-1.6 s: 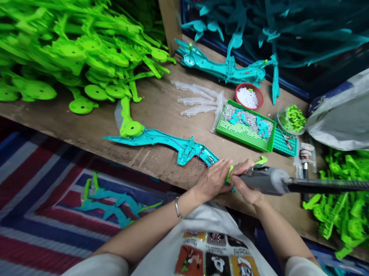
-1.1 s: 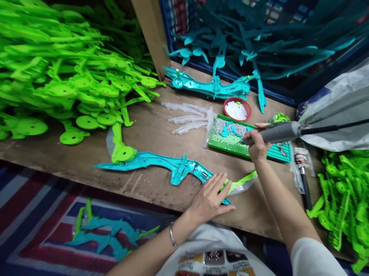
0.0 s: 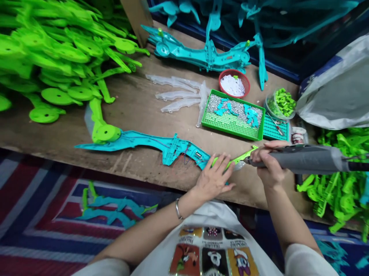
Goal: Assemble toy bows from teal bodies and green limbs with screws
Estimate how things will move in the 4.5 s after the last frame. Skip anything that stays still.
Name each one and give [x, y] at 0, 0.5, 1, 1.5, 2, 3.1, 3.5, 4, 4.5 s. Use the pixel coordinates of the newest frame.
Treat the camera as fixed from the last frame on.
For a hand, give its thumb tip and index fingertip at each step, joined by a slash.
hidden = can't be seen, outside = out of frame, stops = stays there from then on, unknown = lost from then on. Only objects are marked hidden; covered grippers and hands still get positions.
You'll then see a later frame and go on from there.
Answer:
gray electric screwdriver: [303, 159] [278, 155] [276, 101] [266, 93] [330, 135] [306, 130] [281, 121] [272, 122] [272, 122]
teal bow body with green limbs: [174, 149] [173, 149] [172, 149] [172, 148] [173, 148] [174, 149] [168, 151] [184, 161] [201, 172]
left hand: [234, 184]/[235, 164] [234, 184]/[235, 164] [234, 185]/[234, 164] [234, 185]/[233, 163] [233, 182]/[234, 163] [234, 182]/[234, 163] [206, 205]/[211, 201] [177, 170]/[180, 149] [193, 181]/[196, 158]
right hand: [263, 153]/[270, 147] [246, 158]/[252, 154] [251, 103]/[255, 100] [241, 103]/[245, 101] [286, 133]/[291, 129] [269, 136]/[273, 126] [253, 130]/[270, 116] [233, 175]/[234, 164] [219, 163]/[216, 167]

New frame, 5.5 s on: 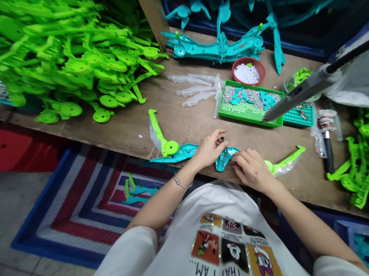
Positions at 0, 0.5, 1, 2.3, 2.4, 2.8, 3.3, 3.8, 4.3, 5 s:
left hand: [227, 144]/[227, 133] [229, 152]/[229, 135] [225, 147]/[226, 138] [223, 155]/[229, 156] [222, 155]/[228, 156] [213, 162]/[222, 169] [218, 161]/[226, 169] [229, 157]/[239, 148] [231, 158]/[236, 157] [231, 158]/[238, 158]
right hand: [237, 167]/[233, 165] [244, 151]/[243, 150] [249, 163]/[239, 149] [250, 155]/[245, 144] [248, 157]/[244, 150] [244, 152]/[245, 151] [242, 150]/[237, 149] [226, 169]/[223, 160] [227, 176]/[219, 168] [228, 175]/[223, 169]

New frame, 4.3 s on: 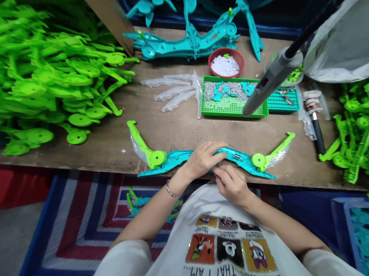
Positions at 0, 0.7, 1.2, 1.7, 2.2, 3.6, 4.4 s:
left hand: [221, 157]/[226, 156] [220, 158]/[227, 157] [223, 162]/[232, 159] [221, 156]/[223, 156] [217, 156]/[218, 152] [219, 161]/[224, 159] [222, 153]/[218, 143]
right hand: [220, 177]/[210, 170] [221, 176]/[213, 171] [221, 175]/[214, 171] [221, 175]/[214, 171] [225, 153]/[221, 150] [229, 156]/[224, 155] [224, 153]/[217, 137]

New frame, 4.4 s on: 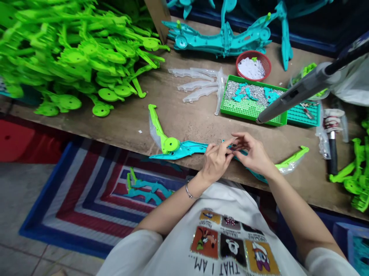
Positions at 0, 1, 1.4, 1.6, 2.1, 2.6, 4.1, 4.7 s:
left hand: [233, 152]/[233, 141] [231, 152]/[229, 150] [231, 152]/[232, 144] [232, 151]/[231, 147] [232, 157]/[235, 156] [230, 167]/[236, 157] [228, 170]/[233, 160] [224, 168]/[233, 160]
right hand: [235, 152]/[232, 135] [235, 148]/[232, 138] [238, 147]/[236, 138] [236, 157]/[230, 152] [240, 150]/[235, 151] [238, 148]/[235, 148] [236, 150]/[231, 150] [236, 148]/[229, 143]

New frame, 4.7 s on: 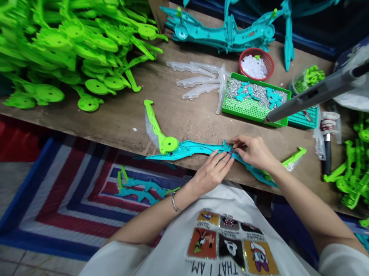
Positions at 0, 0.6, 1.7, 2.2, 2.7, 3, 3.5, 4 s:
left hand: [225, 169]/[235, 161] [232, 168]/[235, 158] [232, 169]/[235, 156] [233, 170]/[236, 155] [236, 170]/[237, 152] [235, 170]/[238, 152] [232, 167]/[237, 153] [229, 169]/[236, 155]
right hand: [238, 148]/[231, 144] [237, 152]/[235, 152] [240, 150]/[241, 142] [242, 154]/[241, 153] [268, 149]/[268, 146] [247, 155]/[250, 151] [258, 158]/[260, 149] [251, 160]/[253, 149]

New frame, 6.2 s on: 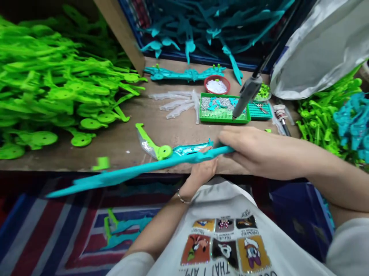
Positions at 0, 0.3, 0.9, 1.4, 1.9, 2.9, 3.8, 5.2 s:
teal bow cover half: [199, 157] [262, 144] [247, 137] [231, 142] [222, 136] [216, 148] [215, 150] [212, 149]
right hand: [223, 163]/[226, 158] [277, 151]/[272, 151] [261, 143]/[258, 144] [242, 148]/[233, 132] [232, 144]/[221, 132] [223, 150]/[214, 140] [222, 153]/[213, 138] [221, 155]/[213, 137]

